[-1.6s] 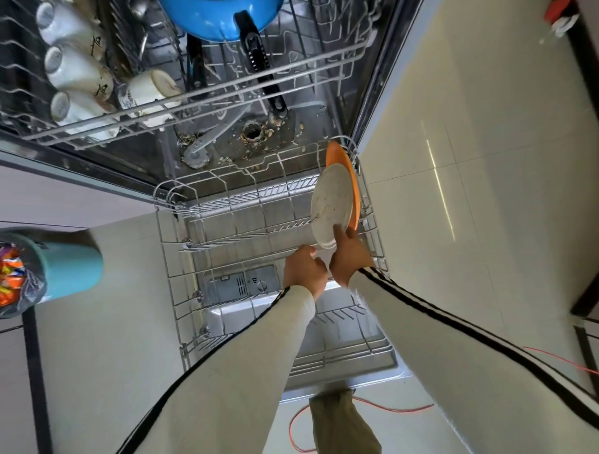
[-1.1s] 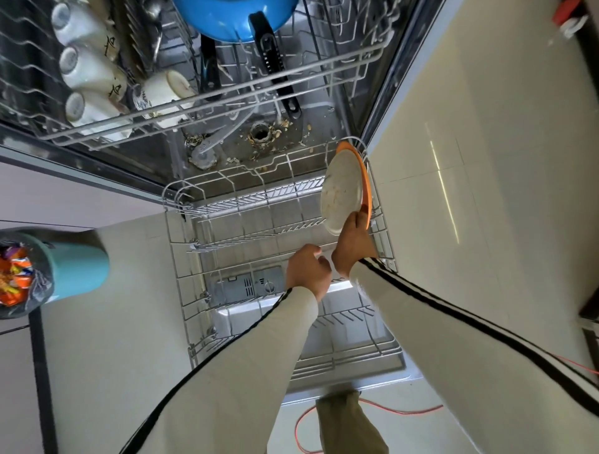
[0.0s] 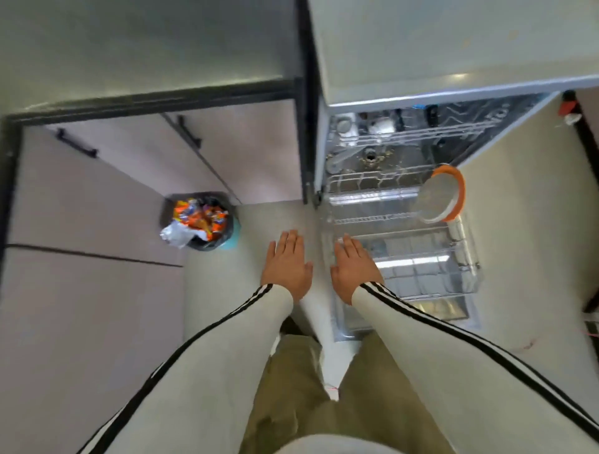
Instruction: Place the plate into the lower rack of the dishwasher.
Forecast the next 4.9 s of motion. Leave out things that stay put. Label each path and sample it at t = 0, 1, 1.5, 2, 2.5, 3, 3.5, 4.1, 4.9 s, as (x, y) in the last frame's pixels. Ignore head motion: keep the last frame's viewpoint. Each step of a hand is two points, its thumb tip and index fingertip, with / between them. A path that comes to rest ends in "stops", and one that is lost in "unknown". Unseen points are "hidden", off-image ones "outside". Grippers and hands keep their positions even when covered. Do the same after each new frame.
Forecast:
grey speckled plate: hidden outside outside outside outside outside outside (156, 116) (358, 229)
grey speckled plate: hidden outside outside outside outside outside outside (233, 163) (434, 267)
left hand: (308, 258)/(297, 231) outside outside outside outside outside outside (172, 164)/(192, 131) (364, 259)/(378, 241)
right hand: (333, 261)/(339, 236) outside outside outside outside outside outside (242, 209)/(247, 171) (428, 297)/(424, 270)

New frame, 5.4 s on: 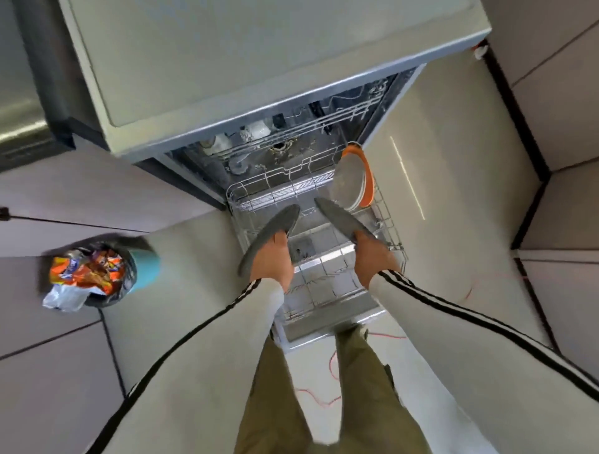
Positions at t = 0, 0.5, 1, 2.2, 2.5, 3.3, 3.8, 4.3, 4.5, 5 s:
grey speckled plate: (270, 237) (310, 180) (315, 178) (325, 171) (334, 167) (340, 175) (339, 183) stops
grey speckled plate: (346, 222) (346, 173) (341, 177) (354, 177) stops
left hand: (282, 255)/(281, 236) (312, 198)/(308, 187) (317, 196)/(316, 187) (329, 184)/(328, 179) (354, 175)/(344, 171) (330, 213)/(320, 205) (323, 227)/(313, 217) (310, 260)/(302, 240) (313, 266)/(302, 246) (260, 330)/(240, 305)
right hand: (363, 246)/(357, 238) (353, 185)/(353, 185) (348, 190)/(350, 191) (329, 220)/(333, 212) (349, 203)/(351, 204) (354, 196)/(357, 206) (352, 200)/(356, 209) (351, 219)/(355, 219) (351, 226)/(353, 222) (296, 308)/(292, 278)

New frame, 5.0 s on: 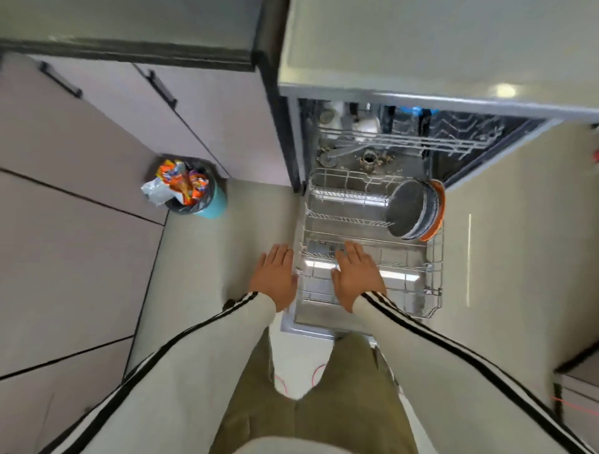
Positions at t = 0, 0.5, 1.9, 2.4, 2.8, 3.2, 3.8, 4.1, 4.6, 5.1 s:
tan round plate: hidden outside outside outside outside outside outside outside (60, 235) (255, 224)
green leaf-shaped plate: hidden outside outside outside outside outside outside outside (247, 225) (342, 269)
left hand: (296, 269)/(289, 244) (100, 211)/(88, 185) outside unknown
right hand: (334, 266)/(341, 245) (145, 208)/(159, 188) outside unknown

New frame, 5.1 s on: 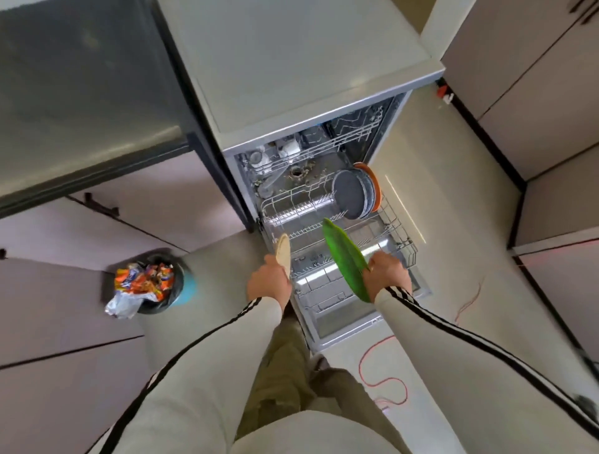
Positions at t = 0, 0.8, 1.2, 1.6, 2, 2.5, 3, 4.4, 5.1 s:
tan round plate: (283, 256) (294, 213) (290, 206) (328, 188) (342, 184) (346, 190) (348, 193) (347, 198) (347, 198)
green leaf-shaped plate: (347, 259) (345, 220) (334, 223) (350, 227) (362, 235) (369, 237) (368, 241) (309, 224) (286, 215)
left hand: (285, 271)/(274, 268) (302, 224)/(297, 228) (294, 214)/(289, 217) (332, 198)/(329, 200) (348, 192)/(343, 194) (353, 199)/(347, 200) (363, 206)/(357, 211) (295, 250)/(286, 233) (289, 257)/(277, 236)
right hand: (370, 269)/(372, 270) (356, 226)/(359, 225) (344, 229)/(348, 228) (356, 234)/(361, 233) (367, 242)/(371, 242) (373, 244)/(377, 244) (370, 247)/(374, 247) (314, 227)/(321, 228) (309, 207)/(301, 204)

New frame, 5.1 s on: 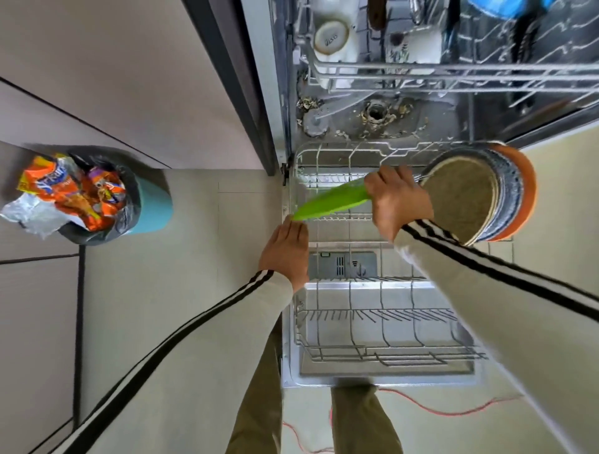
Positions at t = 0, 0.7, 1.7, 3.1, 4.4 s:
green leaf-shaped plate: (337, 198) (339, 206) (322, 208) (317, 200) (317, 200)
left hand: (307, 264)/(302, 219) (303, 271)/(295, 233) (299, 260)/(294, 223) (385, 279)/(399, 241) (380, 343)/(379, 287)
right hand: (387, 198)/(375, 186) (346, 199)/(341, 203) (331, 196)/(337, 207) (477, 225)/(480, 224) (456, 310)/(463, 281)

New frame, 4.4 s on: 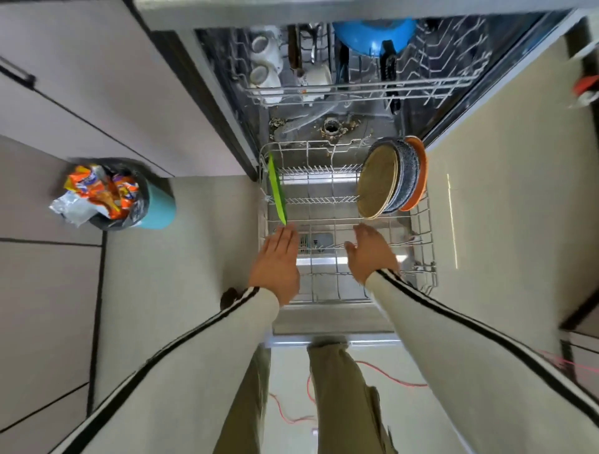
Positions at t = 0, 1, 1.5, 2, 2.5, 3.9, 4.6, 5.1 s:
green leaf-shaped plate: hidden outside outside outside outside (229, 299) (319, 219) (334, 226)
green leaf-shaped plate: hidden outside outside outside outside (91, 294) (246, 215) (270, 229)
left hand: (296, 264)/(293, 226) outside outside outside outside (38, 289)/(51, 289) (231, 228)/(229, 226) (257, 243)/(258, 240)
right hand: (348, 241)/(358, 226) outside outside outside outside (253, 351)/(271, 345) (335, 252)/(333, 241) (331, 246)/(344, 247)

